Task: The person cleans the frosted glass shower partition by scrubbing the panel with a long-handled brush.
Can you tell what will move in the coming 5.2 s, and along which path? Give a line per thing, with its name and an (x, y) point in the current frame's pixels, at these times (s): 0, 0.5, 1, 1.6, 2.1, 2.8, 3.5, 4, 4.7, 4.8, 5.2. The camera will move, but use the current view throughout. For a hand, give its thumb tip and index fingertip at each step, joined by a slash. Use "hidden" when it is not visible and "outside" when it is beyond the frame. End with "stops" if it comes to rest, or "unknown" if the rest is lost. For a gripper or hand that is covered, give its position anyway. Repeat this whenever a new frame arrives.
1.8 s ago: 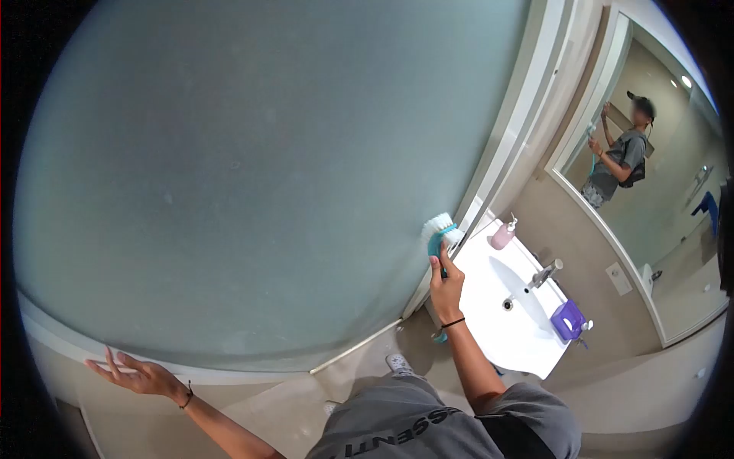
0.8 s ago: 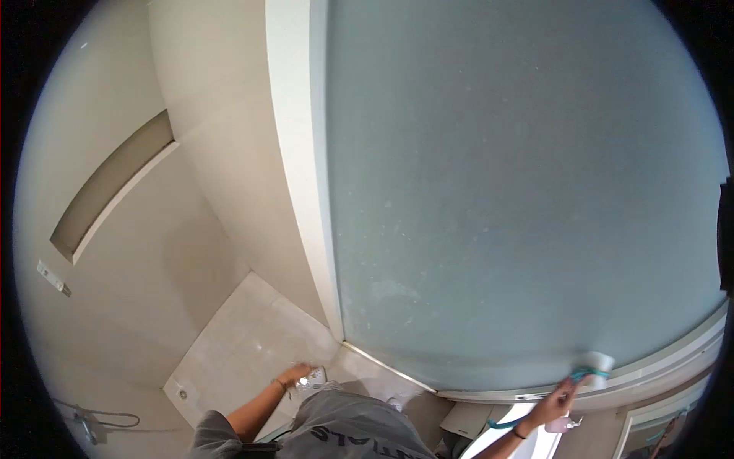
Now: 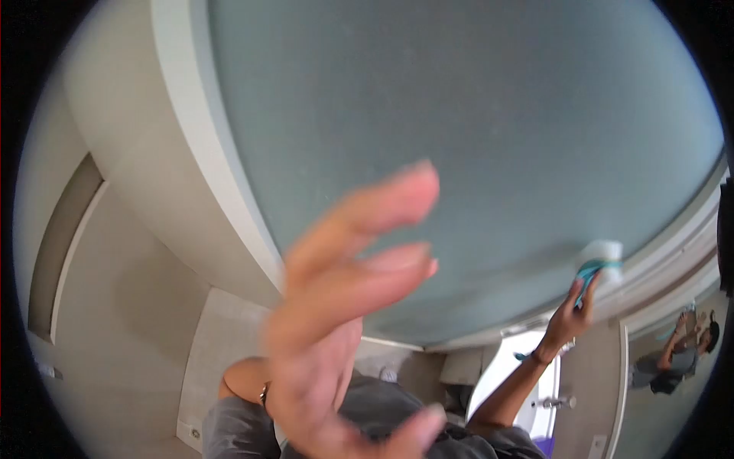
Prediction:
turquoise long-handled scrub brush: (587, 277) (597, 278) (532, 296) (584, 293) (566, 287) (509, 285) (450, 304) (499, 299) (493, 300) (518, 297) (500, 291)
white-framed frosted glass door: (470, 149) (470, 149) (470, 149) (470, 149) (470, 149) (470, 149) (470, 149) (529, 182) (452, 180) (444, 180) (444, 178)
left hand: (435, 384)/(441, 268) (482, 405)/(523, 303) (229, 154)/(189, 135) (223, 152)/(184, 136) (222, 158)/(187, 142) (233, 160)/(192, 146) (239, 155)/(201, 140) (236, 159)/(198, 144) (208, 166)/(182, 156) (203, 168)/(179, 158) (198, 173)/(177, 161)
right hand: (574, 283)/(582, 277) (572, 290)/(590, 281) (537, 297)/(546, 288) (571, 298)/(587, 286) (548, 296)/(573, 280) (516, 284)/(503, 301) (461, 293)/(460, 311) (513, 289)/(510, 320) (511, 287)/(503, 311) (525, 284)/(517, 311) (507, 281)/(496, 286)

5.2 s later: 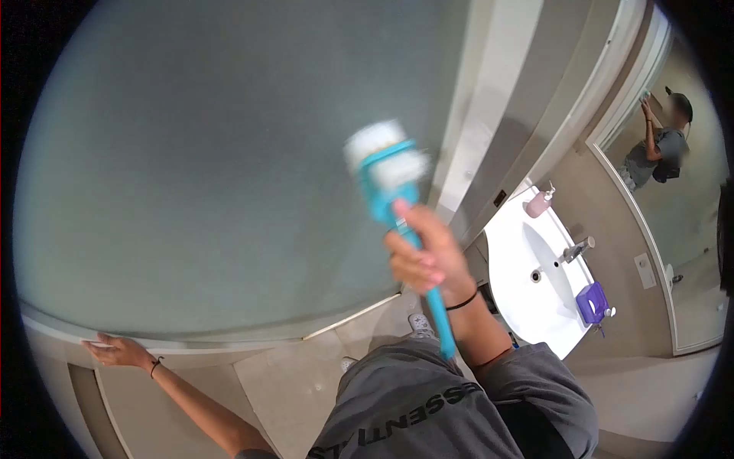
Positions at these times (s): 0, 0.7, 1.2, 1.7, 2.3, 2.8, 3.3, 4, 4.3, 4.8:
turquoise long-handled scrub brush: (405, 227) (387, 245) (382, 271) (385, 255) (409, 218) (392, 250) (381, 270) (425, 237) (393, 277) (431, 231)
white-framed frosted glass door: (235, 155) (217, 154) (219, 145) (207, 142) (209, 137) (226, 158) (220, 149) (217, 140) (215, 141) (220, 146)
left hand: (99, 334)/(83, 339) (100, 335)/(85, 340) (102, 335)/(87, 340) (105, 335)/(89, 339) (105, 336)/(90, 339) (108, 339)/(94, 343) (122, 332)/(111, 338) (119, 335)/(108, 343) stops
right hand: (407, 206)/(394, 225) (388, 221)/(381, 244) (374, 244)/(366, 259) (373, 233)/(362, 246) (393, 202)/(384, 222) (385, 222)/(409, 265) (374, 242)/(379, 265) (417, 210)/(432, 238) (386, 250)/(414, 278) (420, 213)/(452, 247)

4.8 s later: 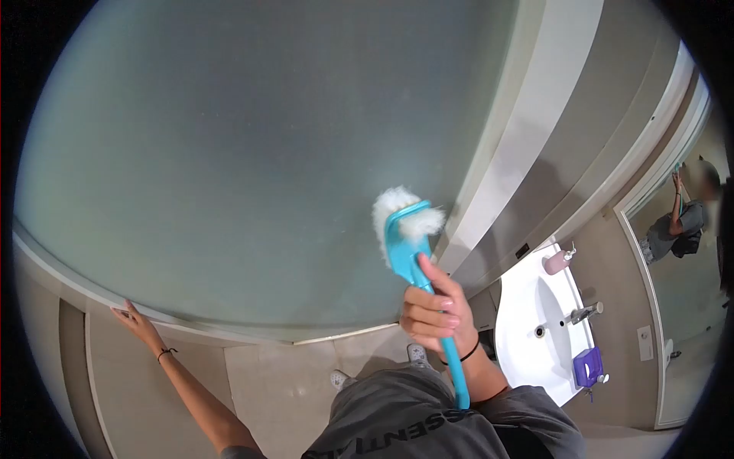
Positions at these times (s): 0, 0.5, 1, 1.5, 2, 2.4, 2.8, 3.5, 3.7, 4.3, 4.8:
turquoise long-handled scrub brush: (423, 281) (424, 292) (366, 321) (378, 308) (433, 285) (436, 288) (409, 300) (437, 269) (409, 288) (455, 276) (479, 265)
right hand: (417, 261)/(439, 301) (426, 271)/(442, 313) (375, 300)/(396, 329) (382, 288)/(400, 318) (431, 271)/(438, 308) (434, 268)/(437, 300) (410, 279)/(407, 304) (434, 246)/(422, 263) (404, 261)/(394, 269) (460, 236)/(446, 269) (481, 231)/(469, 266)

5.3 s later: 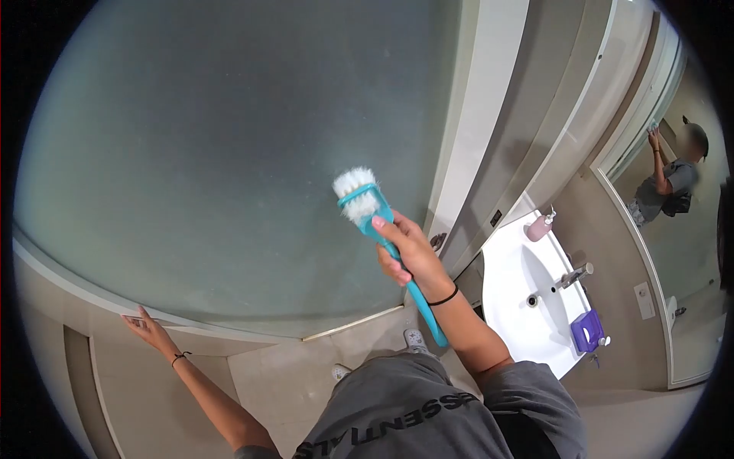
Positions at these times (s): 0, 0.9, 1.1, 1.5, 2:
turquoise long-handled scrub brush: (389, 244) (403, 230) (392, 237) (362, 251) (388, 253)
white-framed frosted glass door: (235, 149) (250, 155) (254, 152) (268, 147) (265, 151)
left hand: (139, 307)/(123, 314) (138, 308)/(120, 314) (140, 310)/(122, 315) (184, 328)/(165, 327) (188, 323)/(169, 327)
right hand: (383, 211)/(377, 226) (393, 197)/(386, 211) (381, 203)/(373, 215) (348, 226)/(344, 228) (384, 220)/(378, 236)

